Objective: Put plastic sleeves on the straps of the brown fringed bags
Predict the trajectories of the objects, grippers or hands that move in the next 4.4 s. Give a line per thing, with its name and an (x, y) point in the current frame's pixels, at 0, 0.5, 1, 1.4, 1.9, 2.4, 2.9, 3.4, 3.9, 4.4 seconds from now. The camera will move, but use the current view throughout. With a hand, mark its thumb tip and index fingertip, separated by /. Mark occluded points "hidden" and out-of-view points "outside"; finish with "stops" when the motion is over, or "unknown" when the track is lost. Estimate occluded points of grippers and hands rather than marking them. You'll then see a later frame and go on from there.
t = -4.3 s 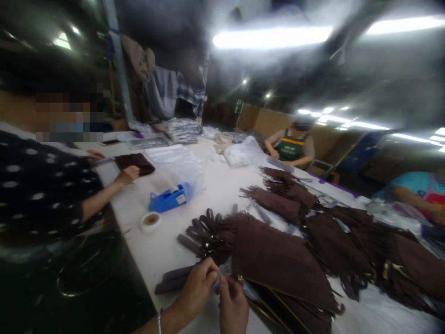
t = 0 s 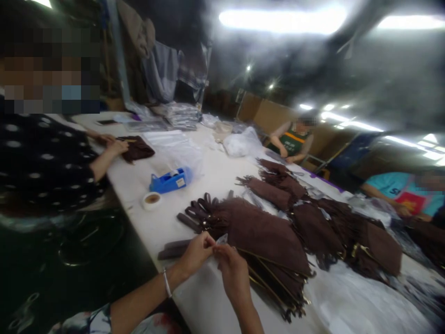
long clear plastic sleeve: (202, 264) (200, 265) (197, 266) (193, 271) (194, 270) (191, 276) (218, 243) (210, 258) (197, 281) (200, 292)
right hand: (221, 253)/(214, 251) (222, 254)/(213, 247) (224, 255)/(213, 248) (224, 252)/(219, 241) (220, 250)/(223, 242) (217, 251)/(222, 253) unknown

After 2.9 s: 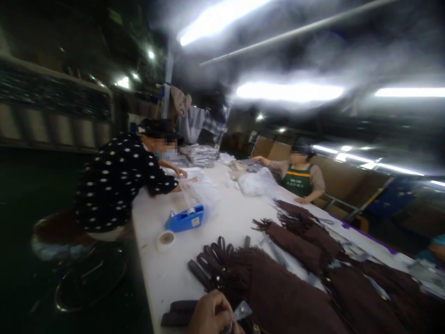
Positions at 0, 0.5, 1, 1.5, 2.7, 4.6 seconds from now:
long clear plastic sleeve: (236, 317) outside outside outside hidden hidden
left hand: (231, 319)/(230, 320) (231, 321)/(231, 323) (232, 329)/(231, 331) (233, 332)/outside unknown

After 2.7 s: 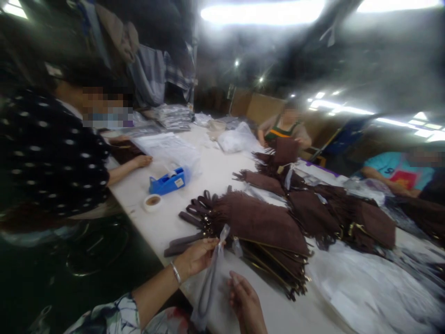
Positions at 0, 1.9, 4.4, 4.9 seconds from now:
right hand: (234, 281)/(231, 275) outside outside outside

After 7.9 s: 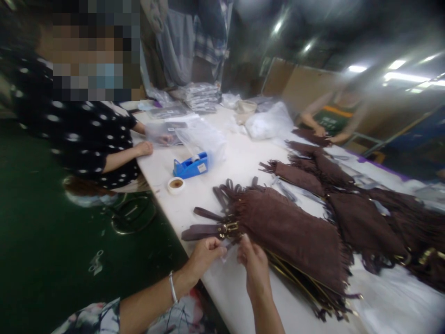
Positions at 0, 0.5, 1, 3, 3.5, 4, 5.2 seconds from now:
small clear plastic sleeve: (229, 249) (235, 247) (237, 248) hidden (237, 246) (242, 255) (238, 248)
left hand: (229, 250)/(225, 253) (236, 243)/(236, 246) (238, 242)/(240, 240) unknown
right hand: (244, 238)/(240, 245) (244, 238)/(243, 240) (243, 249)/(243, 245) unknown

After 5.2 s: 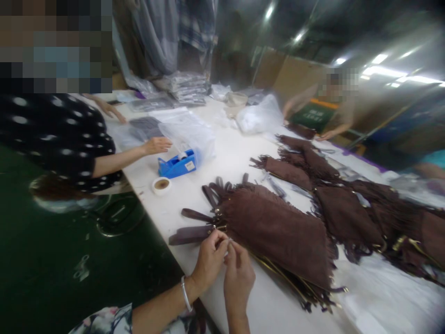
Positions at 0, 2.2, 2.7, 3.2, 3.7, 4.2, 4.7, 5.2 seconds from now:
small clear plastic sleeve: (227, 250) hidden hidden (219, 256) (218, 254) (218, 256) (220, 257) (222, 258)
piece of clear tape: hidden outside outside (280, 311) (226, 241) (225, 240) (228, 242) (230, 246)
right hand: (233, 249)/(231, 244) outside outside (272, 308)/(266, 299) (235, 249)/(226, 246) (235, 246)/(228, 246) (236, 245)/(233, 238) (235, 248)/(237, 248)

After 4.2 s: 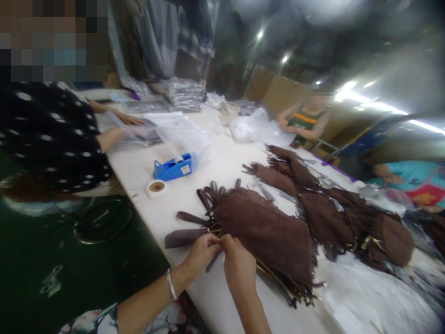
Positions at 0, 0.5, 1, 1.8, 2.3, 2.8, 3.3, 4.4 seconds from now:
small clear plastic sleeve: (214, 257) (216, 258) (218, 258) (219, 262) (217, 262) (216, 264) (217, 267) (219, 262)
right hand: (230, 247)/(224, 248) (231, 246)/(229, 240) (230, 249)/(231, 249) (226, 255)/(224, 250) (223, 256)/(223, 251) (223, 256)/(222, 251) (225, 258)/(223, 252) (222, 261)/(222, 255)

